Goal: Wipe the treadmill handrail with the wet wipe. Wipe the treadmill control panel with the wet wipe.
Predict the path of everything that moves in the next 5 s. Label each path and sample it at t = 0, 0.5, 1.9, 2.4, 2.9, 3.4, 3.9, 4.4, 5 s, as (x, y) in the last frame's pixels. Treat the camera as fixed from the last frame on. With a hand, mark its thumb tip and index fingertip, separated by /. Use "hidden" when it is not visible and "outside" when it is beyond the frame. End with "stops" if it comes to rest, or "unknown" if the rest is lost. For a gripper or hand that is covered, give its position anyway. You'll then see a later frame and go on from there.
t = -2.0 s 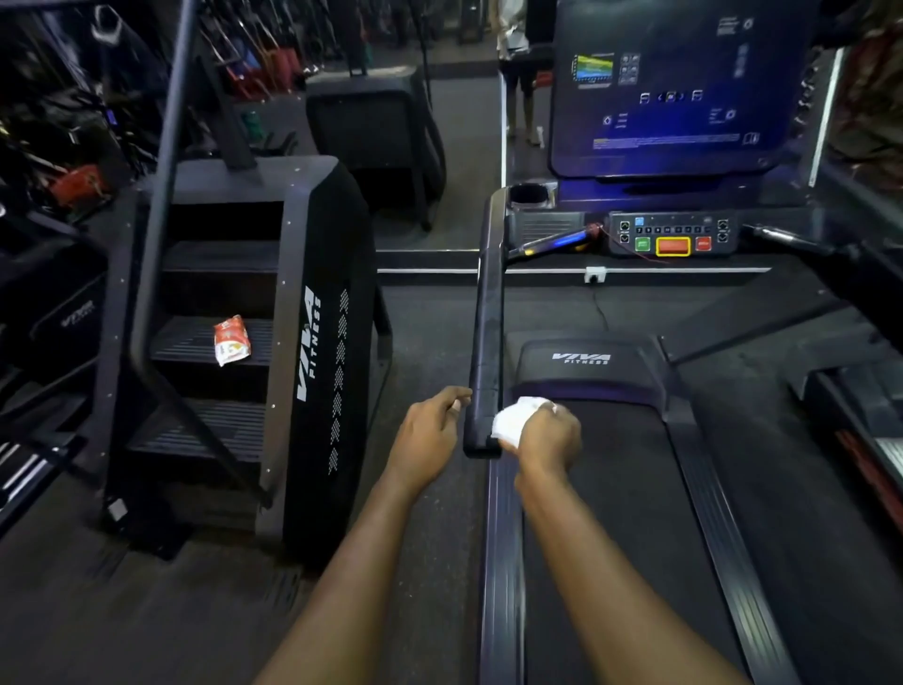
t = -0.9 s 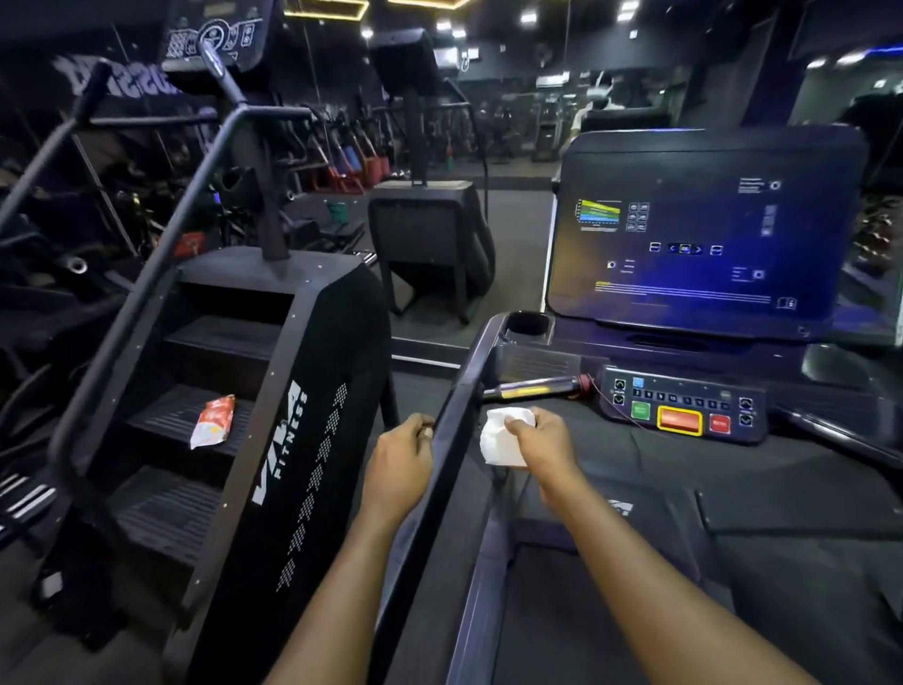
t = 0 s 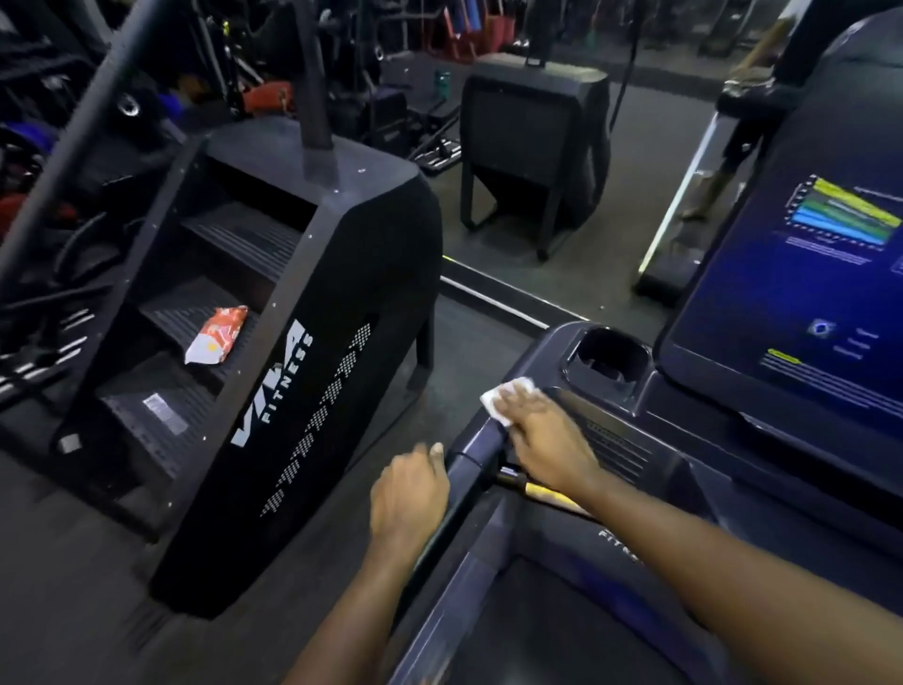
white wet wipe: (508, 398) (531, 374) (493, 446) (524, 373) (567, 327) (559, 344) (580, 317) (520, 355) (483, 399)
left hand: (434, 441)/(428, 458) (434, 440)/(430, 460) (439, 442)/(436, 461) (437, 440)/(438, 459) (469, 403)/(462, 420) (471, 402)/(464, 418) (471, 402)/(465, 419) (470, 402)/(465, 421) (469, 399)/(480, 383)
right hand: (516, 425)/(495, 406) (524, 401)/(508, 384) (497, 483)/(478, 452) (522, 392)/(505, 376) (562, 340)/(552, 343) (559, 366)/(553, 359) (587, 328)/(587, 334) (524, 373)/(510, 375) (500, 409)/(484, 400)

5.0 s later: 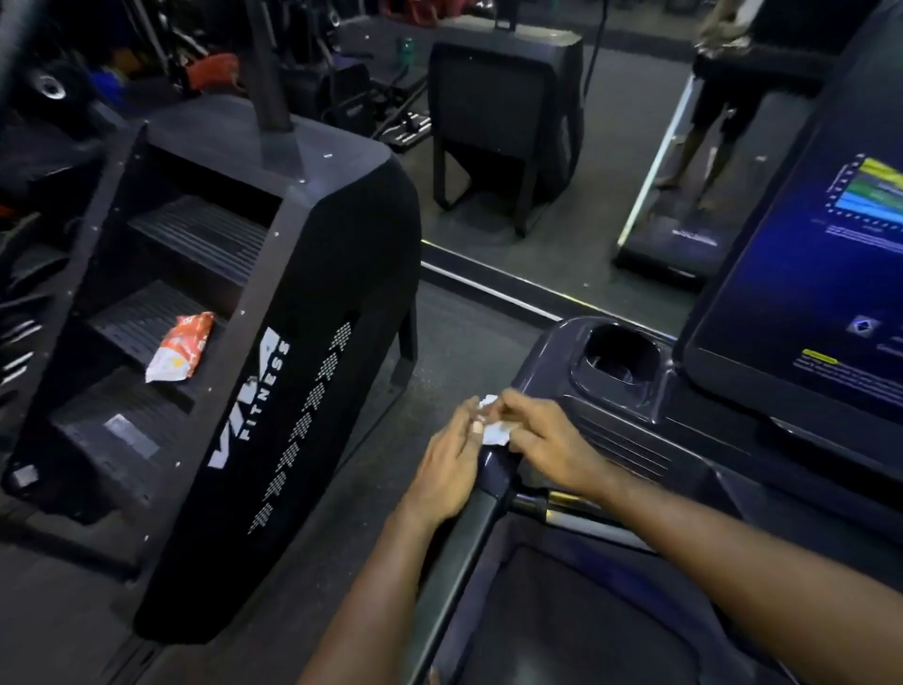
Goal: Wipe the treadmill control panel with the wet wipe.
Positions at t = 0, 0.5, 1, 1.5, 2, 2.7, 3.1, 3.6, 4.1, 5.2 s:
white wet wipe: (492, 422) (480, 434) (472, 426) (464, 439) (461, 448) (476, 408) (463, 436) (479, 407) (496, 377) (509, 368)
left hand: (476, 423)/(487, 402) (468, 453)/(475, 421) (471, 443)/(488, 431) (459, 452)/(479, 436) (457, 459)/(481, 443) (477, 416)/(495, 402) (454, 454)/(480, 432) (478, 420)/(498, 402) (495, 380)/(525, 388) (500, 375)/(518, 366)
right hand: (513, 434)/(494, 425) (537, 404)/(538, 397) (552, 409)/(567, 386) (558, 409)/(581, 382) (559, 409)/(581, 382) (561, 410)/(584, 383) (560, 409)/(584, 381) (566, 405)/(591, 381) (588, 355)/(590, 382) (590, 354)/(588, 377)

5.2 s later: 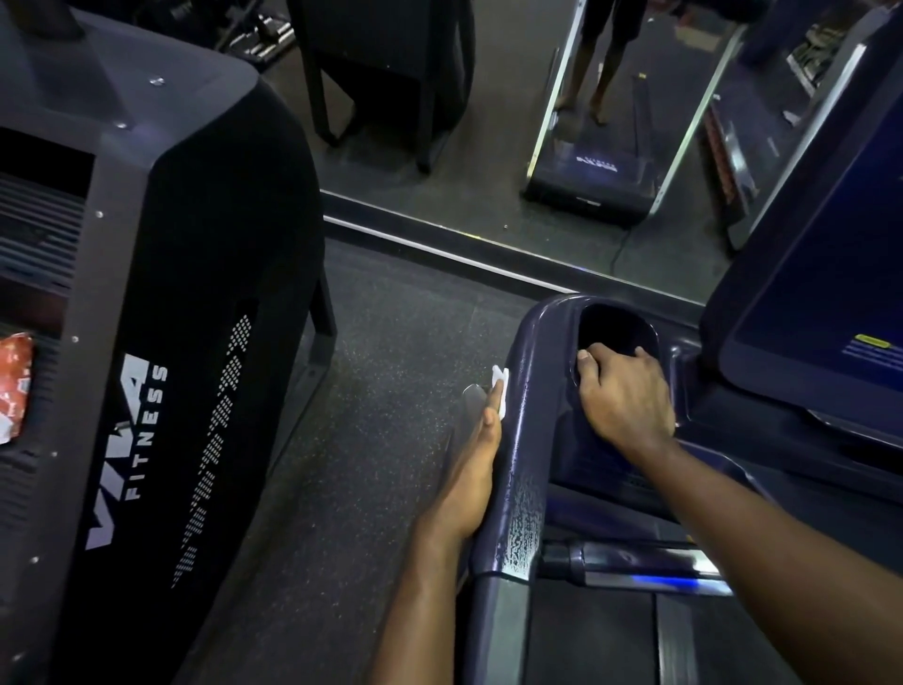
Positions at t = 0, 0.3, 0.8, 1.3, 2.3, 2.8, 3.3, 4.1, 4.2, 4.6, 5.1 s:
white wet wipe: (499, 388) (527, 307) (511, 335) (539, 299) (611, 296) (545, 351) (563, 422) (580, 377) (587, 372) (580, 316) (616, 312)
left hand: (495, 405)/(505, 378) (522, 308)/(559, 317) (518, 346)/(523, 336) (525, 305)/(554, 308) (614, 291)/(610, 296) (550, 379)/(560, 349) (572, 442)/(588, 407) (535, 389)/(535, 355) (534, 387)/(533, 354) (528, 387)/(523, 350) (529, 387)/(525, 348)
right hand: (592, 353)/(589, 379) (591, 350)/(584, 374) (594, 352)/(585, 373) (595, 352)/(589, 378) (595, 354)/(590, 380) (606, 358)/(608, 345) (655, 406)/(642, 380) (586, 386)/(608, 350) (599, 381)/(624, 346) (573, 332)/(577, 297) (614, 332)/(621, 322)

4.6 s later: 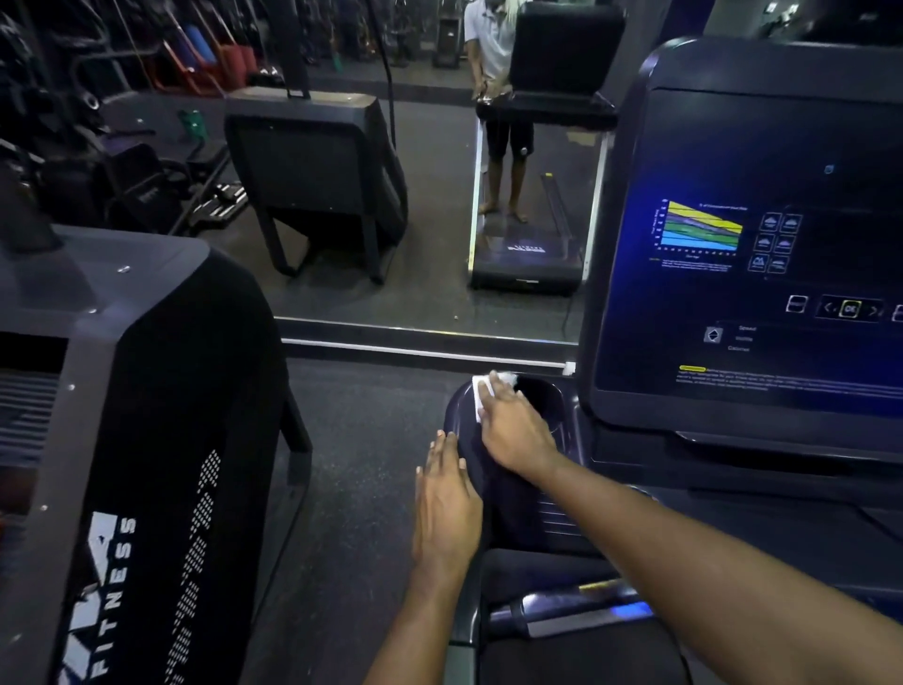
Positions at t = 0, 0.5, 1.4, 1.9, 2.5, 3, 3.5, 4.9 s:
white wet wipe: (491, 391) (524, 381) (560, 421) (493, 436) (500, 455) (542, 437) (502, 387) (523, 386)
right hand: (487, 406)/(486, 376) (524, 399)/(532, 388) (511, 446)/(570, 428) (478, 454)/(490, 418) (486, 479)/(491, 436) (510, 452)/(540, 427) (473, 373)/(500, 391) (475, 344)/(513, 393)

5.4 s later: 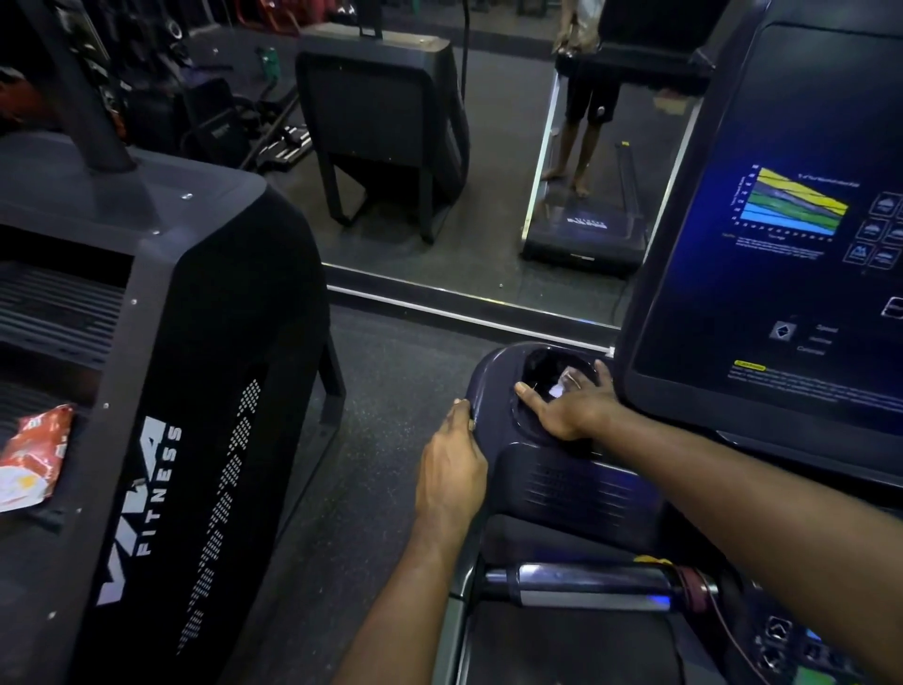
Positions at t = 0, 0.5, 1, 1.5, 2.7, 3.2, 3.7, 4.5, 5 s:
white wet wipe: (564, 383) (526, 373) (542, 355) hidden (532, 347) (589, 384) (565, 377) (528, 367) (547, 408)
right hand: (517, 385)/(560, 383) (486, 371)/(520, 377) (480, 341)/(535, 349) (518, 378)/(534, 407) (481, 331)/(528, 345) (520, 406)/(565, 403) (498, 384)/(535, 408) (484, 372)/(525, 364) (503, 421)/(521, 391)

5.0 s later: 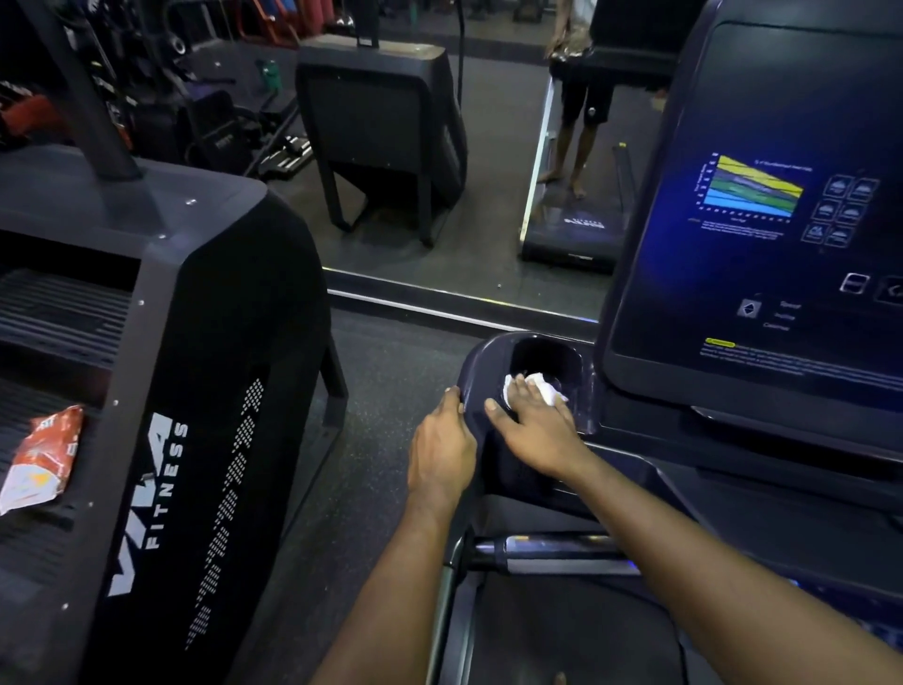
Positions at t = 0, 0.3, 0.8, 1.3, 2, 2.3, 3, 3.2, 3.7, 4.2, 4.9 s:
white wet wipe: (533, 391) (568, 406) (554, 416) (498, 465) (595, 492) (541, 493) (493, 472) (495, 462) (602, 486) (485, 476) (486, 553)
left hand: (457, 406)/(462, 393) (455, 407)/(461, 395) (451, 413)/(457, 393) (431, 436)/(445, 409) (437, 455)/(448, 417) (438, 452)/(447, 417) (438, 458)/(442, 420) (440, 462)/(442, 427) (442, 464)/(440, 422) (439, 463)/(441, 425) (433, 468)/(427, 442)
right hand: (490, 403)/(509, 377) (524, 416)/(552, 398) (549, 424)/(542, 420) (472, 438)/(489, 443) (561, 432)/(602, 469) (521, 430)/(549, 472) (480, 444)/(469, 468) (474, 439)/(486, 442) (559, 416)/(602, 454) (469, 464)/(490, 470) (504, 581)/(490, 568)

